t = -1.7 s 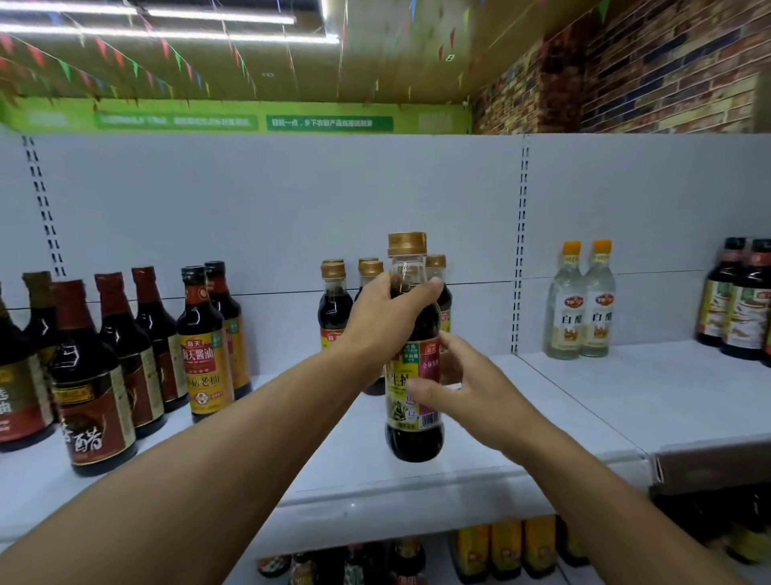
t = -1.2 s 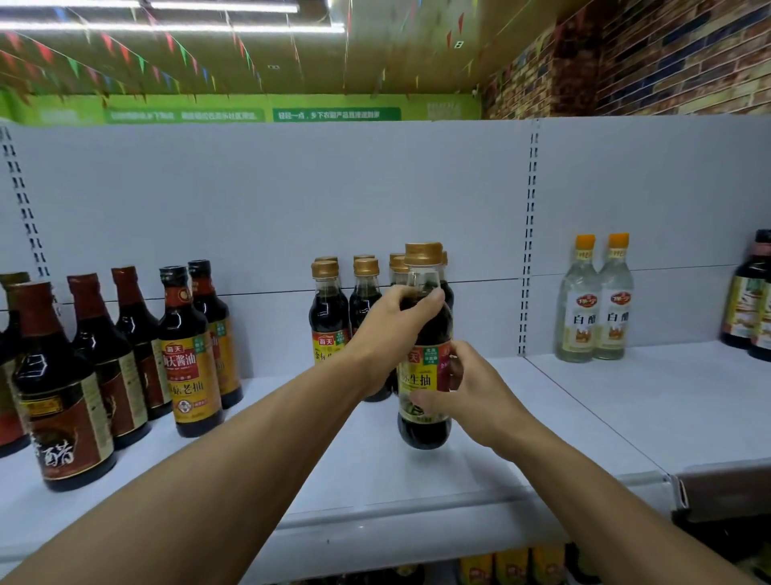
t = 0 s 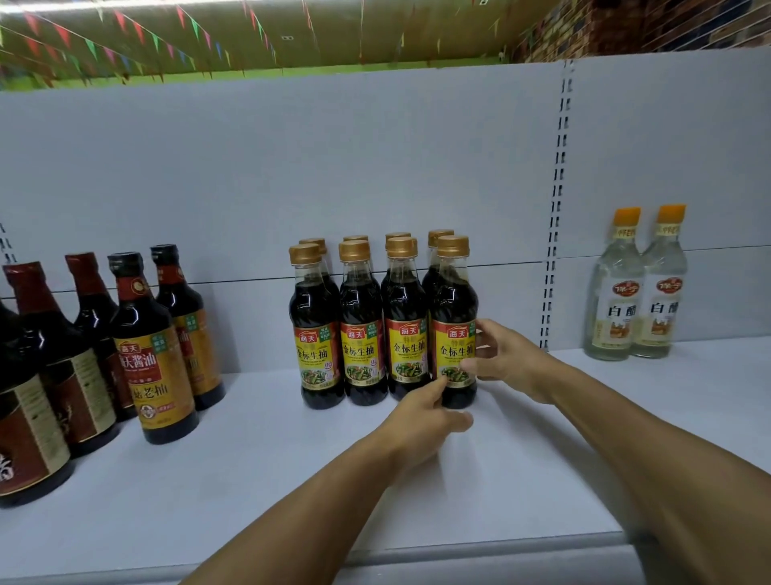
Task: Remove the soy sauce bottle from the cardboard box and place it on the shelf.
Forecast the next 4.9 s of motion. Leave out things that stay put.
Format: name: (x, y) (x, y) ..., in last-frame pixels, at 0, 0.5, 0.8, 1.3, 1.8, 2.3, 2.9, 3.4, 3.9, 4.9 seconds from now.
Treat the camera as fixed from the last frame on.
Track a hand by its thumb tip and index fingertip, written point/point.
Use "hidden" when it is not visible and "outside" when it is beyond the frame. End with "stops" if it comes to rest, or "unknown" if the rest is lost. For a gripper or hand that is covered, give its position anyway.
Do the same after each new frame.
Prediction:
left hand: (469, 419)/(462, 374) (473, 417)/(463, 373) (473, 425)/(445, 379) (451, 424)/(430, 382) (425, 508)/(415, 435) outside outside outside outside outside
right hand: (460, 365)/(454, 327) (463, 355)/(453, 328) (463, 354)/(453, 330) (456, 381)/(448, 381) (417, 461)/(425, 417) outside outside outside outside outside

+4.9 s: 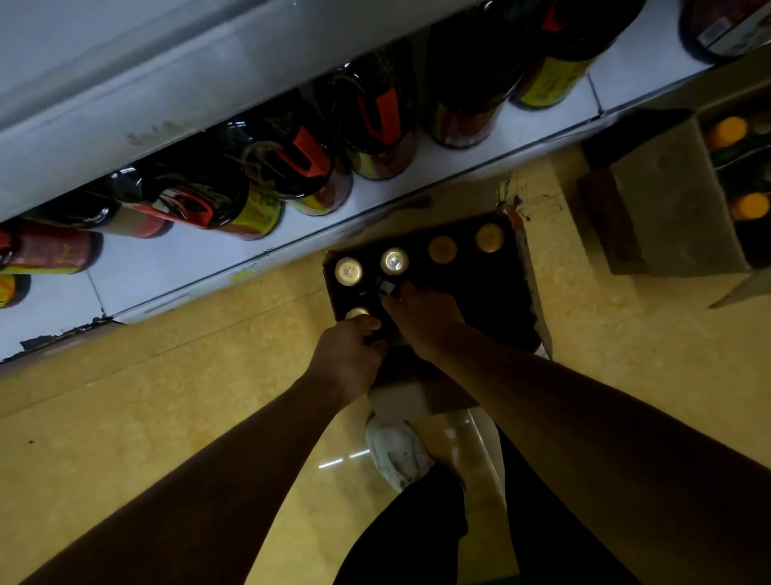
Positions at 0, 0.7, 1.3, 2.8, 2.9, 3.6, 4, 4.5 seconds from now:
gold-capped soy sauce bottle: (395, 311) (434, 321) hidden hidden hidden hidden hidden hidden
left hand: (378, 340)/(377, 317) (423, 350)/(418, 283) unknown
right hand: (401, 310)/(389, 292) (440, 320)/(426, 275) unknown

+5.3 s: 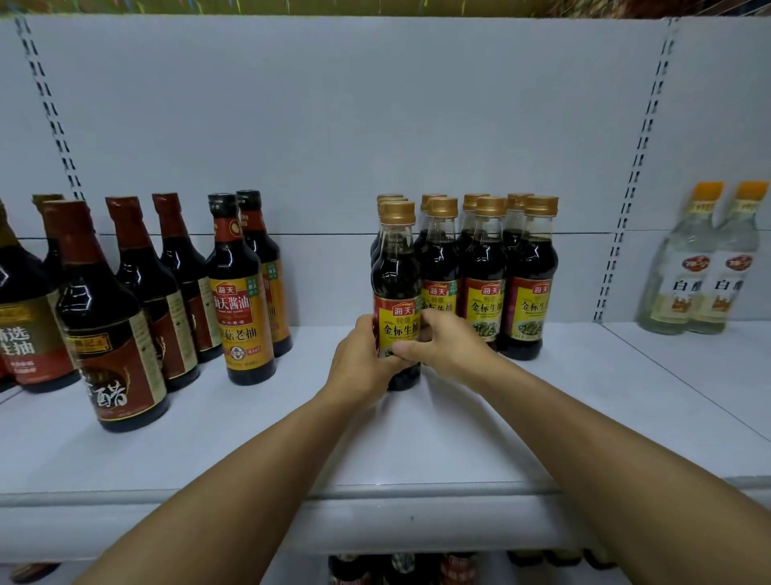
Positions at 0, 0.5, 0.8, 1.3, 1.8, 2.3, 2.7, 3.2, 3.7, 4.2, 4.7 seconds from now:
left hand: (414, 351)/(392, 322) (404, 355)/(392, 320) (399, 370)/(389, 344) (411, 418)/(402, 357) (419, 567)/(419, 467) outside outside outside outside outside outside
right hand: (390, 346)/(397, 332) (385, 344)/(401, 332) (387, 360)/(394, 339) (407, 409)/(421, 373) (413, 562)/(411, 509) outside outside outside outside outside outside

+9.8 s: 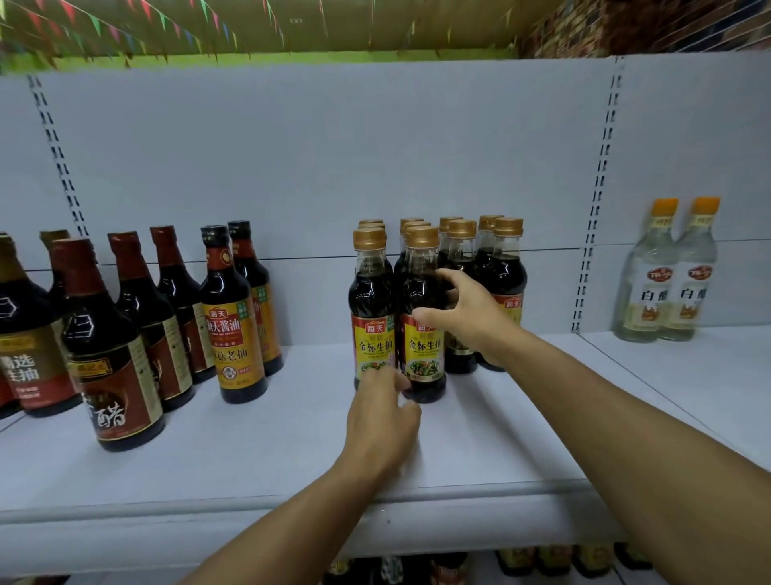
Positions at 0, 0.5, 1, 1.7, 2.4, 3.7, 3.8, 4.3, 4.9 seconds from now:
left hand: (407, 398)/(409, 380) (390, 398)/(386, 356) (395, 406)/(386, 356) (449, 499)/(423, 409) outside outside outside outside outside
right hand: (413, 313)/(433, 267) (426, 376)/(425, 358) (429, 383)/(433, 360) (445, 459)/(465, 399) outside outside outside outside outside

